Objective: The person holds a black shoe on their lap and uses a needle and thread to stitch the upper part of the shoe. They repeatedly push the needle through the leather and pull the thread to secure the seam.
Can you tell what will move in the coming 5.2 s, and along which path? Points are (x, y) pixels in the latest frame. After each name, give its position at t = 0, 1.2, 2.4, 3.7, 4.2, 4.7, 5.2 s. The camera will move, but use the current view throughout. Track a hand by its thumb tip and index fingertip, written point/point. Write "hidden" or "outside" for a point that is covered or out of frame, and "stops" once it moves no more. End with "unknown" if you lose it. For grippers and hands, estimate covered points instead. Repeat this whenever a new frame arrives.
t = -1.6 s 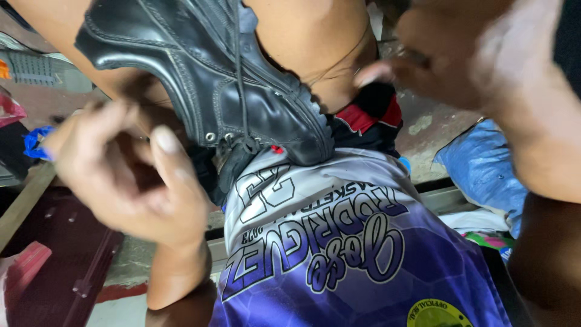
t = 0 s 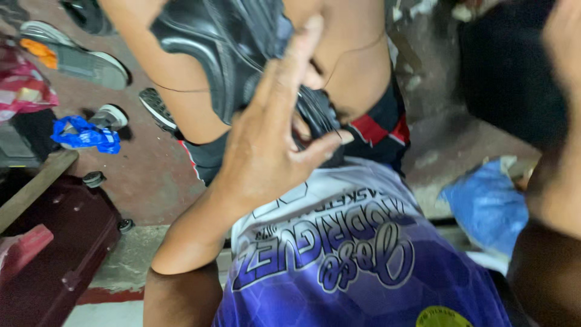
black leather shoe: (238, 59) (258, 67) (262, 67) (301, 66) (272, 71) (262, 92) (274, 92)
stitching awl with wooden handle: hidden (356, 98) (343, 99) hidden (454, 89) (356, 127) (344, 123)
black thread: (350, 52) (369, 34) (394, 40) (185, 105) (376, 73) stops
left hand: (342, 143)/(303, 23) (197, 115)/(153, 149) (248, 112)/(234, 115) (322, 107)/(298, 98) (288, 127)/(288, 112) (281, 140)/(280, 126) (288, 133)/(288, 119)
right hand: (513, 28)/(499, 9) (311, 132)/(324, 80) (326, 144)/(334, 77) (339, 40)/(339, 50) (426, 72)/(416, 55) (370, 135)/(349, 123) (375, 134)/(346, 116)

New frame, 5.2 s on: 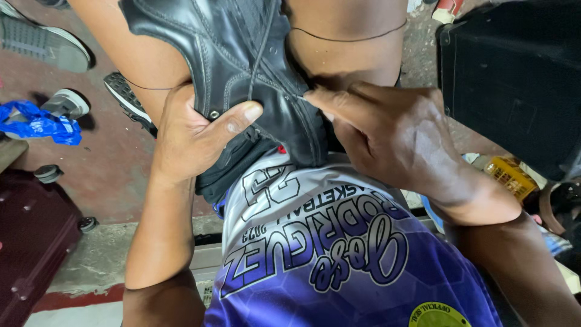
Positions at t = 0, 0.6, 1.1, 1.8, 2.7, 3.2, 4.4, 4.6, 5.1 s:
black leather shoe: (241, 62) (255, 64) (247, 67) (258, 61) (264, 50) (264, 55) (268, 47) (270, 38) (284, 15)
stitching awl with wooden handle: (313, 100) (306, 101) (317, 92) (331, 82) (380, 65) (355, 46) (359, 67) (379, 49) (394, 76)
black thread: (345, 40) (345, 40) (345, 40) hidden (293, 50) (160, 68) (334, 30) (351, 34) (382, 27)
left hand: (256, 108)/(256, 95) (268, 114)/(261, 116) (266, 109)/(253, 110) (232, 121)/(223, 100) (177, 92)/(188, 66) (251, 83)/(262, 59) (250, 105)/(258, 88) (241, 88)/(237, 75) (348, 100)/(354, 83)
right hand: (343, 113)/(315, 93) (337, 111)/(326, 100) (303, 99)/(298, 90) (328, 87)/(332, 80) (361, 73)/(362, 68) (349, 55)/(346, 52) (345, 81)/(393, 62) (378, 62)/(434, 39) (370, 103)/(414, 76)

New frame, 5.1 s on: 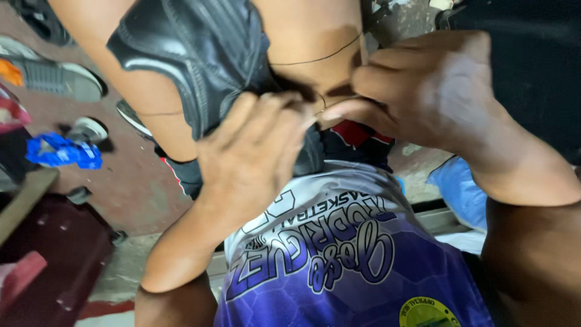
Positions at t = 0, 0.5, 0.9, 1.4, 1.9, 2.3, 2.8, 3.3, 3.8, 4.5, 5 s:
black leather shoe: (213, 68) (243, 71) (237, 74) (222, 83) (210, 80) (235, 82) (224, 84) (233, 85) (228, 84) (206, 69) (188, 57)
stitching awl with wooden handle: (350, 96) (325, 116) (350, 98) (361, 131) (341, 123) (326, 117) (316, 108) (320, 110) (315, 107) (272, 97) (304, 105)
black thread: (318, 60) (240, 109) (254, 97) (319, 135) (315, 42) (308, 67) (342, 41) (331, 53) (355, 51) (333, 47) (108, 83)
left hand: (302, 127)/(303, 112) (213, 130)/(200, 80) (216, 120)/(216, 95) (304, 149)/(299, 75) (311, 158)/(252, 58) (234, 134)/(222, 97) (109, 119)/(111, 138) (216, 130)/(191, 115) (207, 113)/(182, 139) (214, 127)/(186, 135) (203, 126)/(166, 131)
right hand: (330, 124)/(369, 95) (301, 137)/(301, 70) (329, 104)/(329, 96) (321, 142)/(330, 142) (495, 57)/(489, 25) (328, 117)/(319, 84) (275, 138)/(281, 87) (309, 153)/(308, 65) (322, 124)/(336, 107) (244, 95)/(265, 101) (253, 41)/(269, 70)

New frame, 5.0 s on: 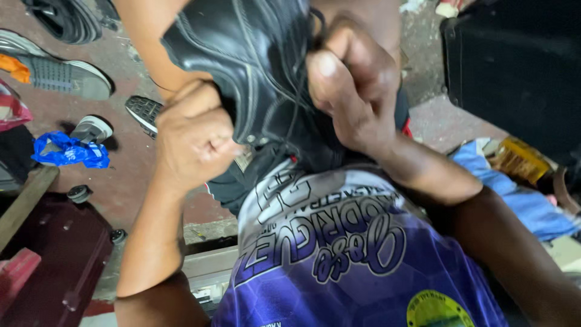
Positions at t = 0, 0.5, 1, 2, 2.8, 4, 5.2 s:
black leather shoe: (259, 73) (286, 93) (261, 119) (274, 124) (272, 104) (279, 105) (280, 108)
stitching awl with wooden handle: (353, 116) (384, 125) (416, 135) (327, 144) hidden (331, 116) (325, 121)
black thread: (168, 91) (372, 81) (389, 91) (369, 88) (369, 88) (346, 77) (378, 83)
left hand: (251, 131)/(219, 136) (310, 120)/(295, 104) (284, 153)/(277, 137) (287, 151)/(273, 139) (286, 125)/(277, 119) (104, 145)/(110, 136) (270, 130)/(271, 133)
right hand: (322, 61)/(328, 85) (468, 76)/(438, 69) (390, 127)/(382, 116) (349, 151)/(335, 141) (326, 135)/(319, 126) (341, 121)/(341, 110) (331, 133)/(336, 119)

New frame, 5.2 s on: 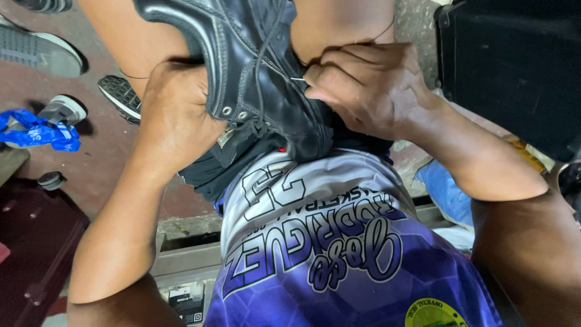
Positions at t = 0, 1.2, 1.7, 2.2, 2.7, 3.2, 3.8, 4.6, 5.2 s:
black leather shoe: (252, 64) (257, 60) (258, 63) (252, 60) (255, 60) (255, 58) (271, 29) (267, 22) (250, 26)
stitching awl with wooden handle: (304, 80) (317, 73) (313, 71) (303, 74) (334, 61) (375, 40) hidden hidden (411, 111)
black thread: (368, 38) (138, 81) (325, 50) (325, 19) (317, 54) (331, 54) hidden hidden (349, 93)
left hand: (240, 91)/(241, 95) (246, 96)/(252, 84) (229, 105)/(234, 95) (234, 93)/(232, 97) (234, 91)/(237, 96) (169, 58)/(170, 42) (337, 81)/(345, 74) (253, 60)/(235, 36) (326, 122)/outside
right hand: (312, 96)/(317, 76) (311, 86)/(369, 78) (328, 87)/(356, 73) (336, 79)/(326, 60) (314, 86)/(363, 35) (382, 66)/(402, 57) (361, 83)/(358, 71) (369, 96)/(368, 97) (371, 116)/(371, 104)

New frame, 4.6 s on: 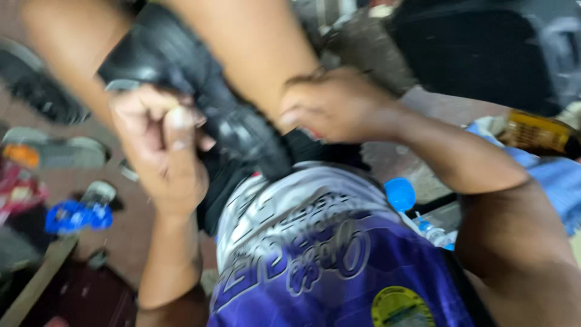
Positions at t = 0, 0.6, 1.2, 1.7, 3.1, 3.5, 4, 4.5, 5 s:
black leather shoe: (195, 91) (180, 98) (170, 90) (174, 96) (207, 117) (207, 124) (204, 110) (207, 112) (193, 133)
stitching awl with wooden handle: hidden (323, 120) (300, 126) (283, 131) (255, 120) (304, 106) (304, 113) (304, 120) (304, 127)
black thread: hidden (269, 121) (243, 67) (247, 76) (269, 79) (275, 120) (278, 73) (290, 76) (302, 80)
left hand: (174, 121)/(162, 109) (246, 148)/(202, 72) (266, 151)/(174, 69) (262, 149)/(177, 70) (201, 142)/(194, 141) (194, 163)/(187, 144) (199, 155)/(190, 151) (233, 144)/(201, 133) (216, 154)/(211, 140)
right hand: (292, 118)/(296, 118) (293, 133)/(292, 124) unknown

